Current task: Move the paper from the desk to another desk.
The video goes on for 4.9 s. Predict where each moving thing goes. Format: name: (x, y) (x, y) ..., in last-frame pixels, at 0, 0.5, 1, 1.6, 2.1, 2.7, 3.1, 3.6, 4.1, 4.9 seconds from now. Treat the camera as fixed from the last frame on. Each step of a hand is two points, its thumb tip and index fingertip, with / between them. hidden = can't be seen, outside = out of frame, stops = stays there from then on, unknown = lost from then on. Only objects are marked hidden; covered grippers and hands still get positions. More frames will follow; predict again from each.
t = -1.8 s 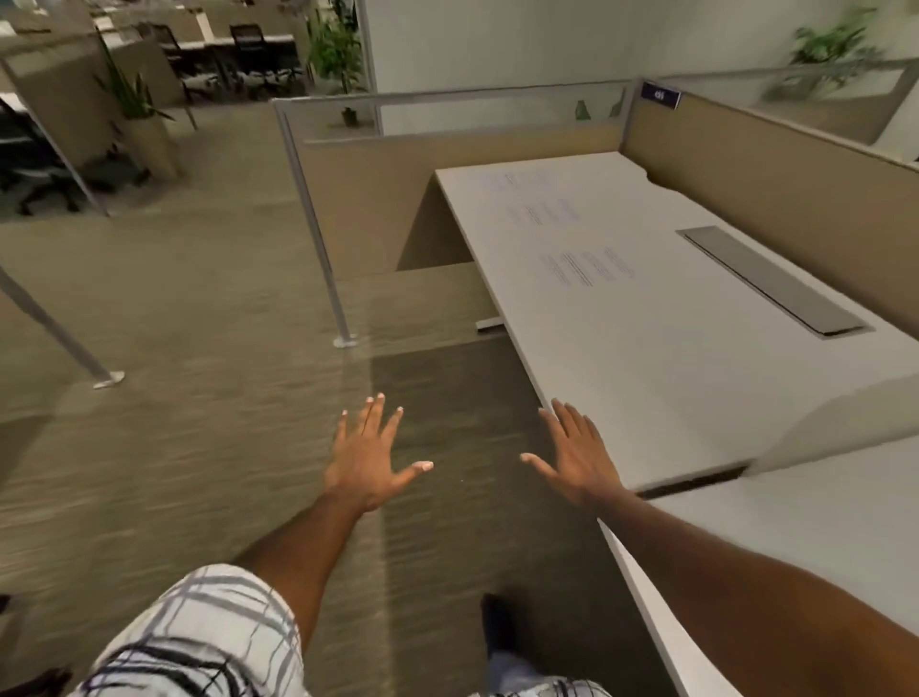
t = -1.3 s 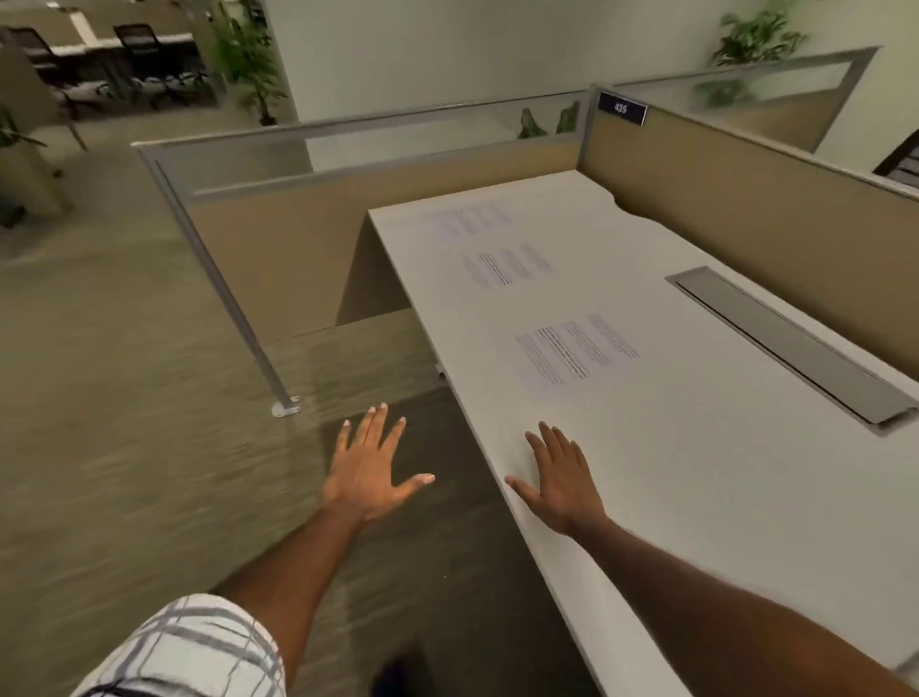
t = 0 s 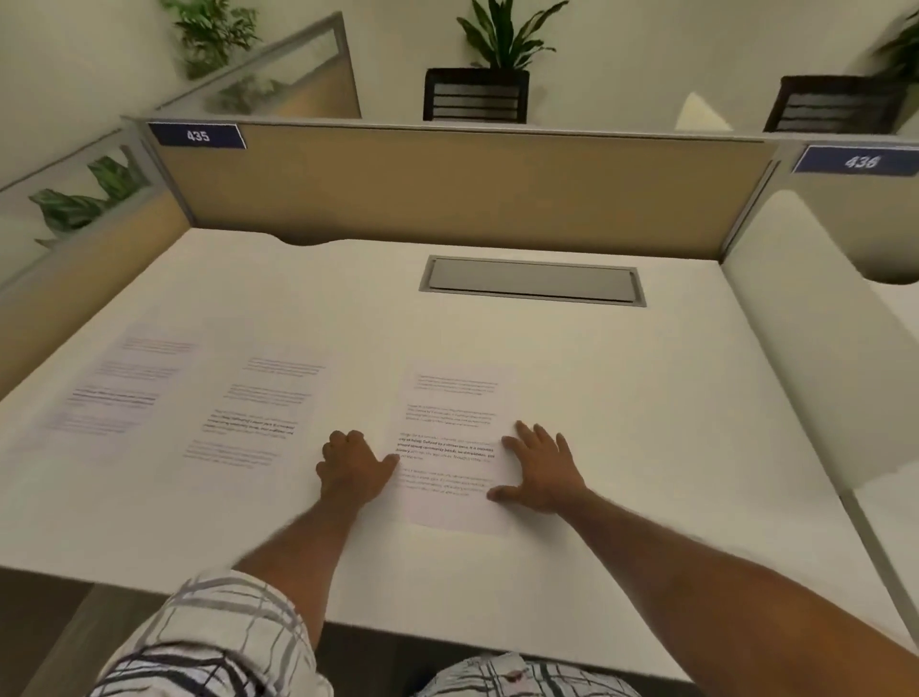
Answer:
printed sheet of paper: (448, 443) (449, 439) (447, 438) (477, 422) (603, 492) outside outside outside hidden hidden
left hand: (396, 453)/(359, 440) (412, 424)/(388, 424) (397, 436)/(399, 431) (421, 419)/(425, 408) (539, 454)/(544, 452) outside outside outside outside unknown
right hand: (487, 489)/(506, 433) (488, 492)/(508, 434) (484, 485)/(514, 422) (530, 431)/(535, 436) (675, 525)/(677, 533) outside outside outside unknown

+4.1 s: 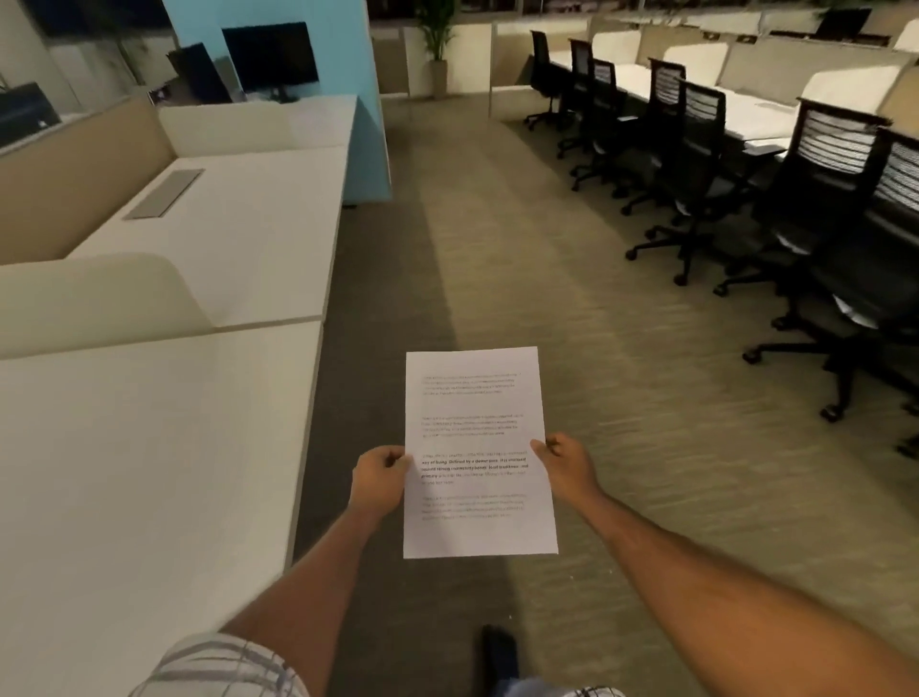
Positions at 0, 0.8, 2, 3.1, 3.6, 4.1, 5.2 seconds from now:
printed sheet of paper: (477, 450) (421, 227) (317, 145) (268, 154) (270, 148) (270, 148) hidden
left hand: (407, 457)/(416, 457) (384, 248)/(387, 250) (295, 182)/(299, 182) (282, 199)/(260, 207) (279, 195)/(254, 202) (279, 194)/(249, 206) (388, 283)/(397, 315)
right hand: (533, 446)/(534, 457) (458, 244)/(462, 250) (335, 165)/(336, 166) (275, 182)/(263, 189) (275, 175)/(259, 185) (263, 182)/(237, 190) (346, 288)/(318, 303)

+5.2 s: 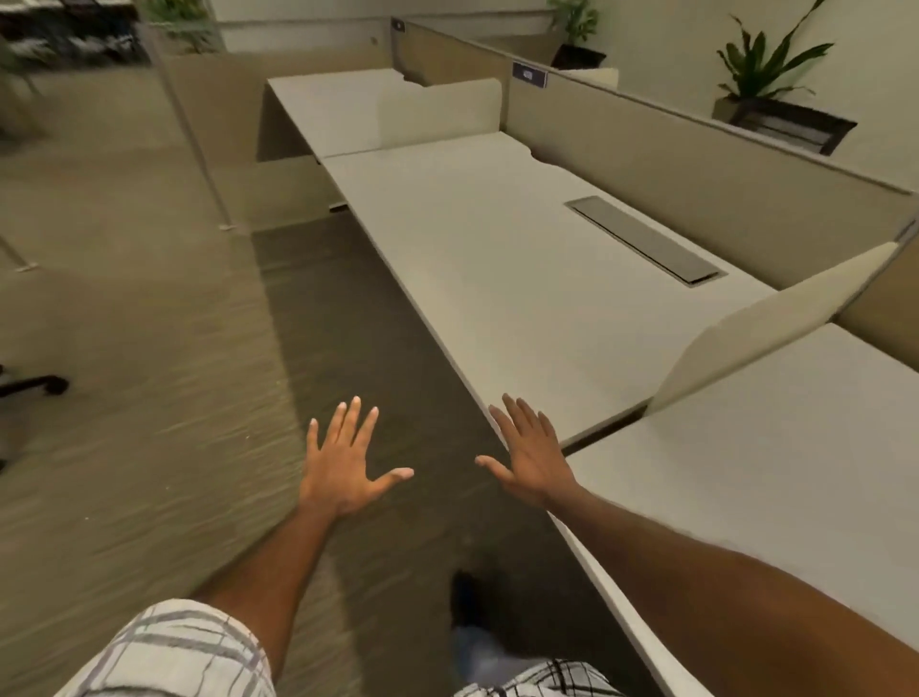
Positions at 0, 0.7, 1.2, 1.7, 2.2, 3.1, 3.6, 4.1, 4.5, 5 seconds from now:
left hand: (409, 468)/(371, 406) (277, 273)/(240, 250) (233, 203)/(209, 191) (229, 162)/(214, 151) (234, 127)/(228, 117) (268, 81)/(270, 72) (290, 72)/(301, 69) (313, 85)/(319, 85) stops
right hand: (478, 453)/(492, 405) (341, 272)/(348, 246) (292, 199)/(303, 182) (276, 162)/(289, 153) (270, 133)/(287, 128) (292, 89)/(313, 93) (303, 79)/(323, 83) (315, 90)/(332, 90) stops

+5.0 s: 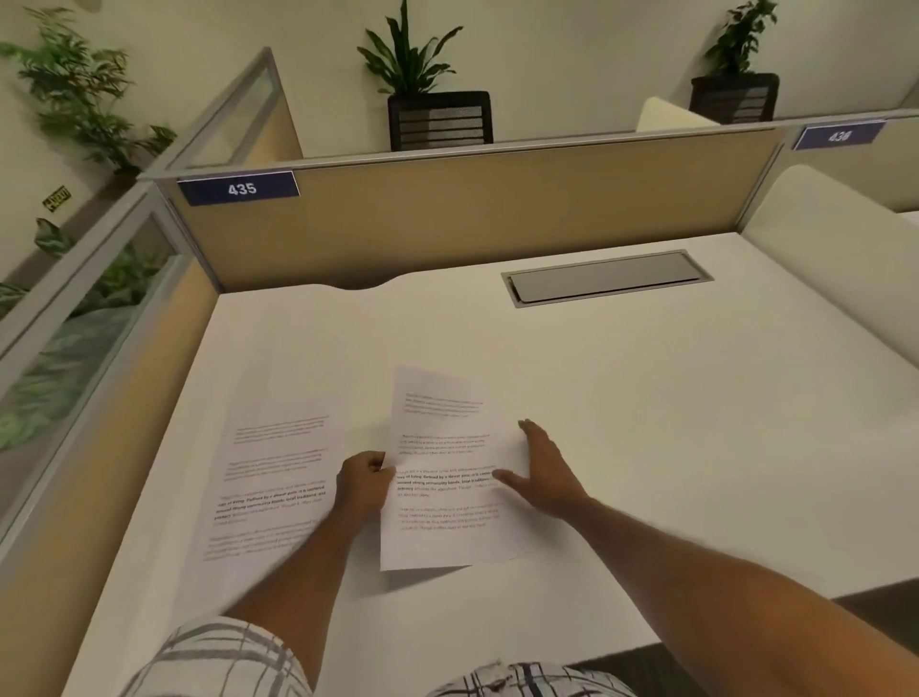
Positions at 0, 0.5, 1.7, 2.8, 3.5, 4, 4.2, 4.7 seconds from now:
printed sheet of paper: (449, 471) (510, 463) outside outside outside outside outside outside
left hand: (390, 474)/(396, 464) (451, 457)/(457, 449) outside outside outside outside outside outside
right hand: (494, 474)/(525, 424) (576, 450)/(576, 456) outside outside outside outside outside outside

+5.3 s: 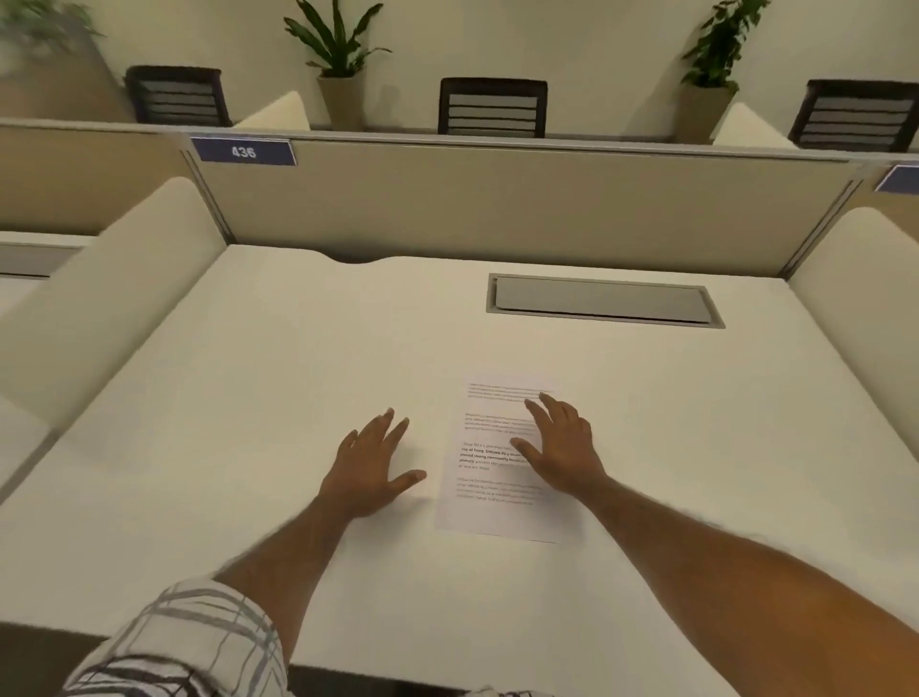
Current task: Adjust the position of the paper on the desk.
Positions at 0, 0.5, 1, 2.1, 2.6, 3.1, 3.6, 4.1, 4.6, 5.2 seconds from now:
left hand: (423, 470)/(402, 417) (191, 540)/(146, 481) outside outside outside outside outside outside outside outside
right hand: (514, 439)/(529, 403) (289, 470)/(299, 408) outside outside outside outside outside outside outside outside

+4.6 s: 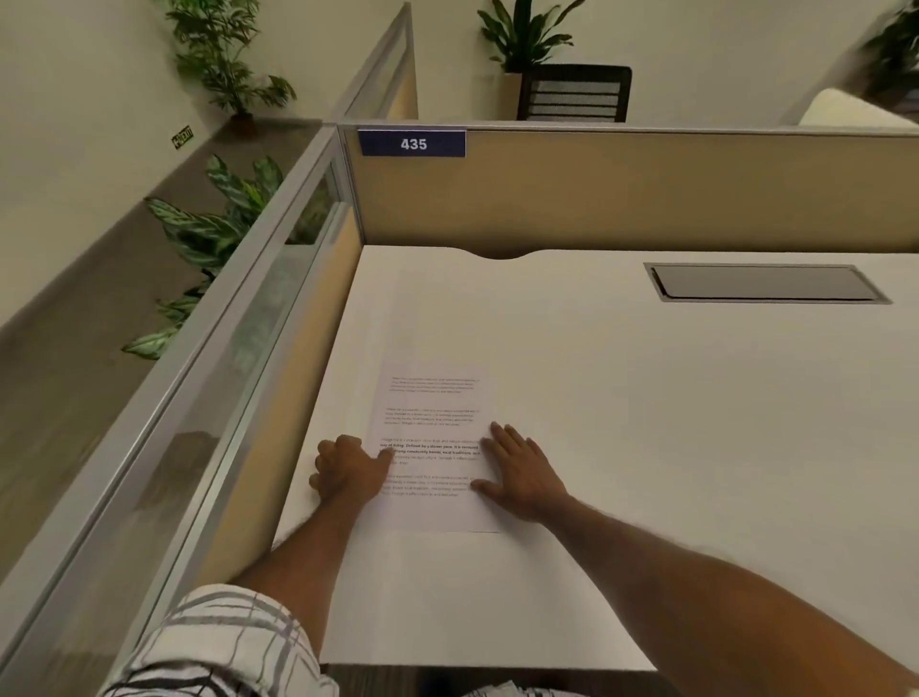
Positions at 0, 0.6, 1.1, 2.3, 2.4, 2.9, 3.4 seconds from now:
printed sheet of paper: (432, 443) (431, 447) (436, 452) (698, 447) (723, 448) (764, 455) (764, 457)
left hand: (391, 449)/(358, 445) (400, 450)/(359, 446) (406, 456)/(369, 436) (654, 442)/(648, 431) (673, 447)/(657, 429) (741, 478)/(696, 436) (748, 479)/(700, 442)
right hand: (473, 478)/(486, 433) (474, 481)/(486, 436) (476, 468)/(503, 426) (767, 462)/(769, 458) (794, 459)/(795, 454) (832, 462)/(831, 455) (836, 482)/(833, 454)

